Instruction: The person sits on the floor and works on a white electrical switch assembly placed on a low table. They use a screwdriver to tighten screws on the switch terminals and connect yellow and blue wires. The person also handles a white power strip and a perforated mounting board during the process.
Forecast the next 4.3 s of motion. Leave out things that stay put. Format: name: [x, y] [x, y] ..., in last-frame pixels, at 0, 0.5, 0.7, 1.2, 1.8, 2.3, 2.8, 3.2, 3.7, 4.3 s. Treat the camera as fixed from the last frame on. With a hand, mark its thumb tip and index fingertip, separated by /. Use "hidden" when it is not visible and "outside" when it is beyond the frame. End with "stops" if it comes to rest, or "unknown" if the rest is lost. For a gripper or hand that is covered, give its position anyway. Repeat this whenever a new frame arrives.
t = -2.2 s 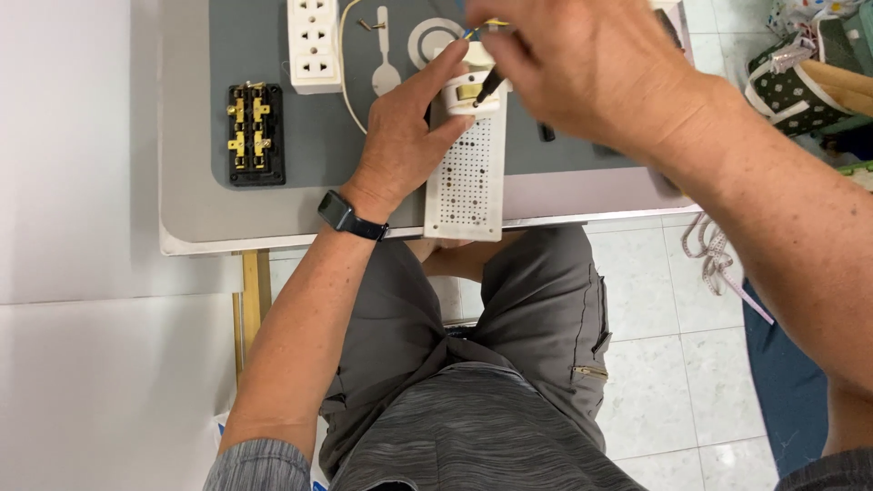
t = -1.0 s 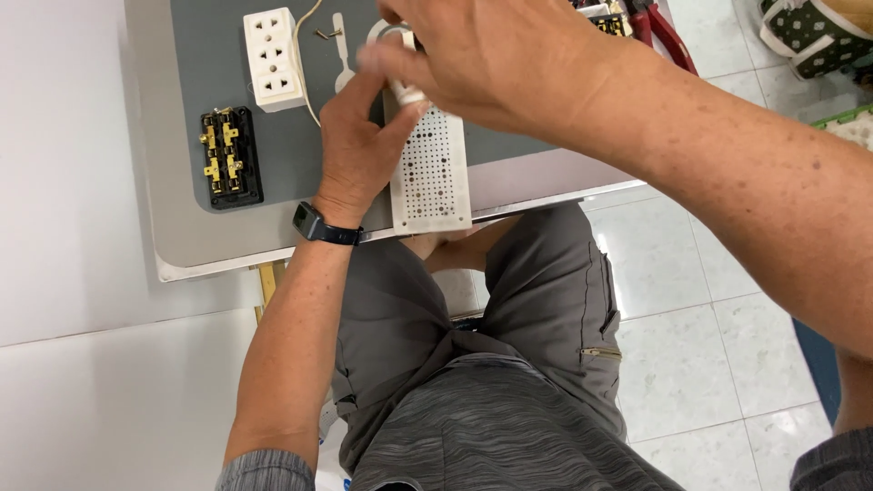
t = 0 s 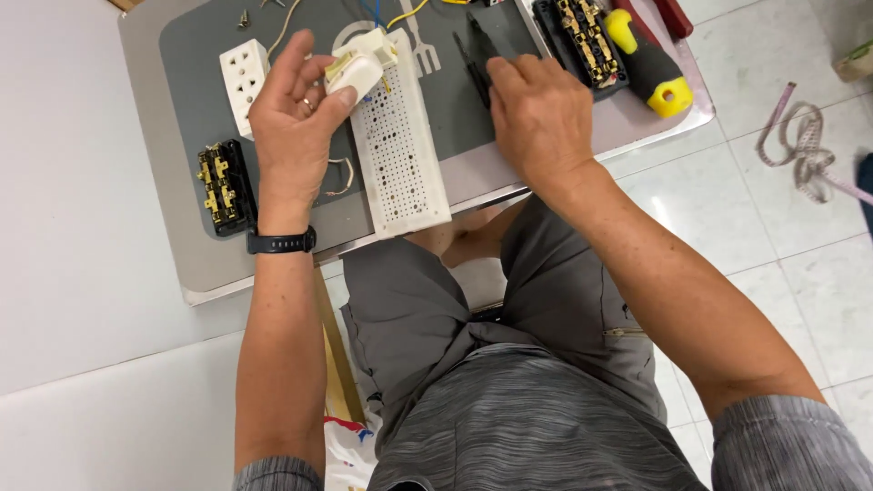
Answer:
white rocker switch with yellow and blue wires: [355, 74] [349, 51] [343, 42] outside outside outside [256, 20] [277, 34] [118, 26] hidden
black screwdriver with blue cap: [486, 52] [476, 73] stops
white perforated mounting board: [397, 143] [397, 143] [393, 127] [402, 131] [406, 142] [391, 130] [397, 148] [402, 181] [395, 156] [392, 145]
left hand: [350, 95]/[306, 36] [345, 73]/[296, 12] [339, 66]/outside [268, 1]/outside outside outside [236, 43]/outside [256, 62]/outside [81, 4]/outside outside
right hand: [504, 79]/[496, 72] [414, 177]/[438, 115] [424, 163]/[432, 106] [438, 160]/[442, 109] [452, 160]/[451, 119] [422, 146]/[425, 95] [404, 137]/[427, 138] [377, 111]/[376, 115] [361, 94]/[346, 94] [482, 153]/[473, 150]

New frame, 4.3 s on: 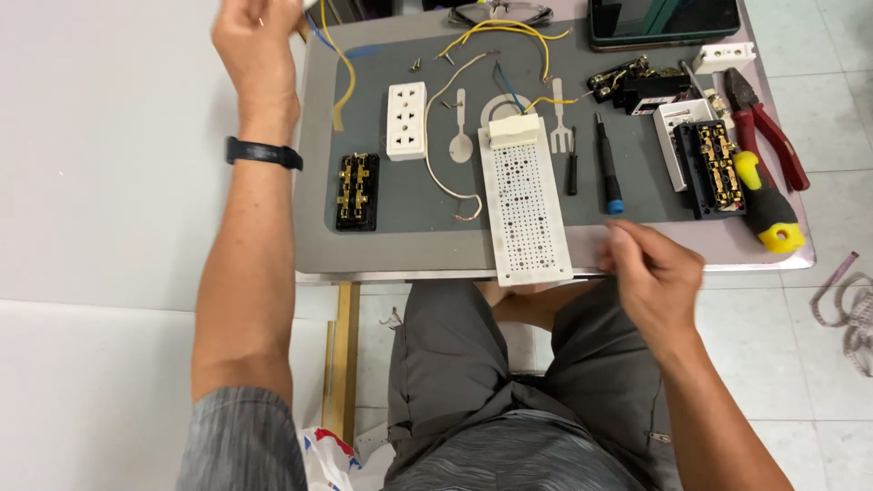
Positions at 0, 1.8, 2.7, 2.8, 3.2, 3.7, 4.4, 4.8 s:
white rocker switch with yellow and blue wires: hidden [364, 124] [402, 56] [410, 53] [447, 44] [360, 104] [368, 115] [368, 115]
left hand: [299, 3]/[266, 4] [340, 115]/[339, 99] [390, 48]/[390, 38] [404, 49]/[407, 38] [440, 50]/[451, 40] [348, 79]/[349, 87] [409, 136]/[405, 152] [461, 215]/[456, 206]
right hand: [614, 229]/[604, 225] [804, 302]/[770, 318] unknown

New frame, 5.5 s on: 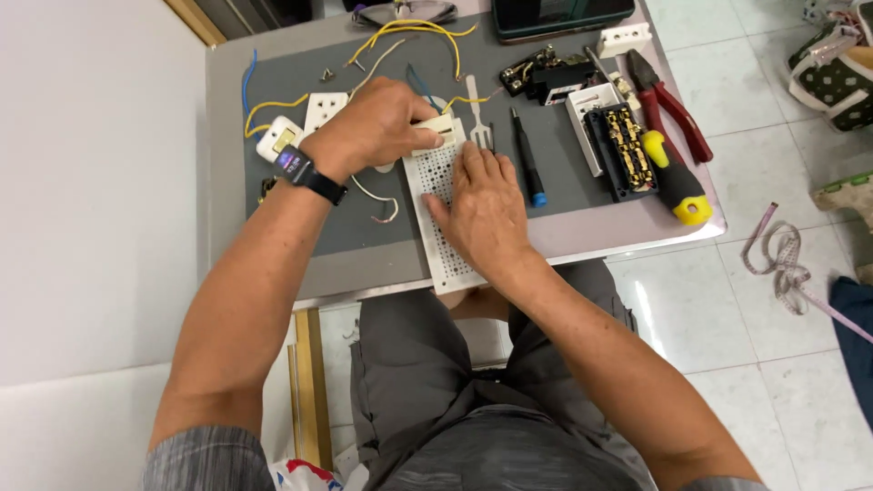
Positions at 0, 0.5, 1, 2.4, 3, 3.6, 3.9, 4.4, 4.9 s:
black screwdriver with blue cap: [528, 158] [528, 158] [545, 165] [431, 108] [444, 140] [433, 124] stops
white perforated mounting board: [441, 205] [440, 242] stops
white fuse holder base with wires: [435, 140] [435, 140] [442, 151] [440, 165] [450, 166] [445, 166] stops
white fuse cover with metal blades: [435, 125] [379, 103] [368, 112] stops
left hand: [435, 139]/[402, 134] [382, 116]/[351, 117] [439, 165]/[434, 139] [446, 176]/[441, 160] [445, 178]/[442, 154] [445, 178]/[444, 154] [437, 192]/[437, 132] [442, 202]/[423, 116] [447, 199]/[433, 124]
right hand: [426, 196]/[459, 151] [493, 194]/[502, 177] [558, 191]/[569, 181] [431, 112]/[457, 109] [421, 103]/[430, 94] [437, 126]/[423, 112] [422, 114]/[430, 102] [436, 124]/[415, 116] [425, 134]/[410, 119]

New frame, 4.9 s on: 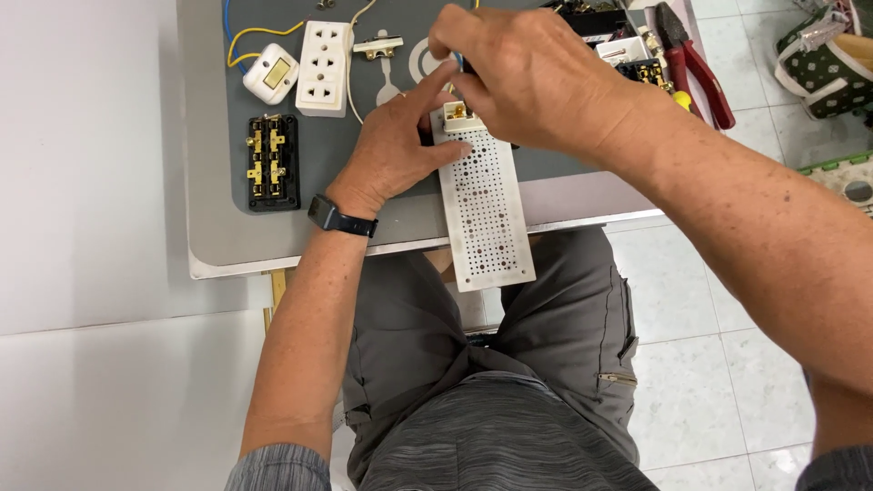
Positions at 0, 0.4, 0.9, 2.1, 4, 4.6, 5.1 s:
black screwdriver with blue cap: [458, 64] [455, 61] [474, 72] hidden hidden [473, 66] [479, 74]
left hand: [466, 151]/[456, 63] [461, 137]/[466, 79] [464, 128]/[467, 88] [462, 131]/[465, 87] [460, 128]/[458, 103] stops
right hand: [456, 68]/[442, 48] [460, 59]/[439, 39] [457, 64]/[454, 22] [452, 55]/[458, 34] unknown

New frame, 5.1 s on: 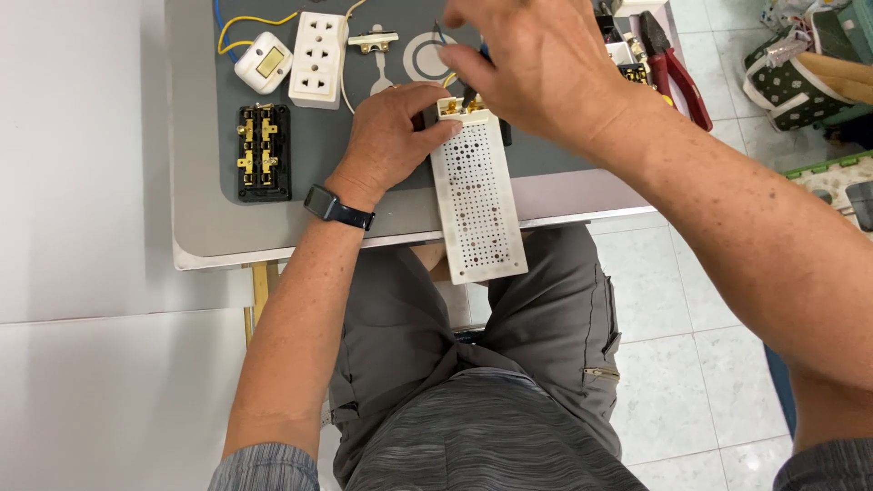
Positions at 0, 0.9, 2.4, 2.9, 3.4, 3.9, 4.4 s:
black screwdriver with blue cap: [479, 65] [478, 62] [477, 39] [502, 28] [507, 47] [499, 34] hidden
white fuse holder base with wires: [461, 108] [460, 107] [472, 107] [479, 112] [467, 107] [455, 103] [454, 104]
left hand: [455, 122]/[451, 97] [455, 122]/[451, 100] [476, 97]/[465, 83] [476, 81]/[475, 90] [449, 78]/[443, 92] [475, 110]/[468, 84] [464, 119]/[476, 96]
right hand: [449, 49]/[457, 26] [454, 41]/[459, 27] [468, 35]/[460, 26] [482, 35]/outside [460, 27]/outside [474, 33]/[482, 18] [481, 39]/[485, 9]

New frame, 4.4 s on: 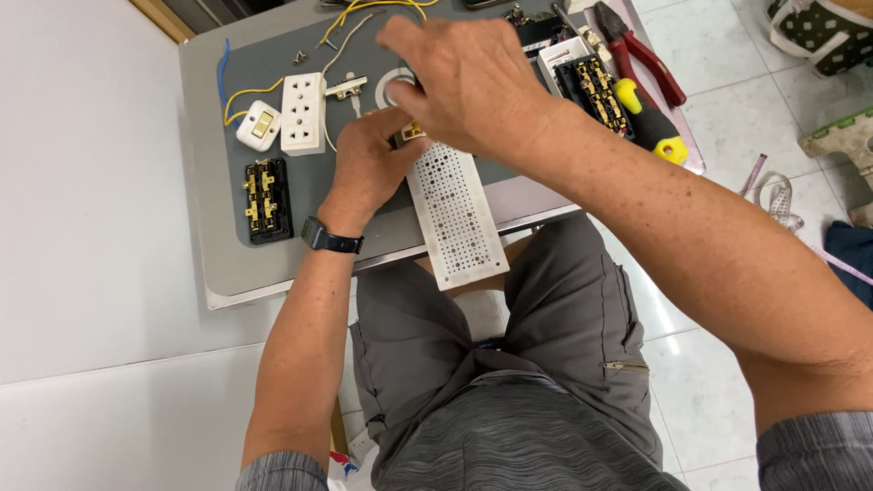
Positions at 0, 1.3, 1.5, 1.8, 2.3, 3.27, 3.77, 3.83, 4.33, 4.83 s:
black screwdriver with blue cap: hidden [520, 123] [500, 125] [512, 138] stops
white perforated mounting board: [456, 209] [467, 166] [461, 181] [455, 179] [451, 181] [444, 169] [470, 158] [467, 156] [463, 166] [457, 172]
white fuse holder base with wires: [413, 131] [416, 105] [416, 108] [407, 99] [416, 95] [408, 94] outside outside [346, 32] [354, 61]
left hand: [425, 141]/[432, 120] [416, 102]/[422, 106] [414, 105]/[421, 104] [409, 96]/[420, 85] [424, 92]/[431, 81] [429, 117]/[437, 101] [385, 12]/[381, 18] outside/[362, 22] outside outside
right hand: [410, 74]/[405, 50] [536, 139]/[529, 122] [516, 155]/[512, 140] [529, 166]/[517, 147] [461, 223]/[477, 163] [470, 198]/[469, 156] [493, 195]/[498, 148] [496, 190]/[500, 146] [489, 190]/[490, 146] [465, 260]/[485, 183]

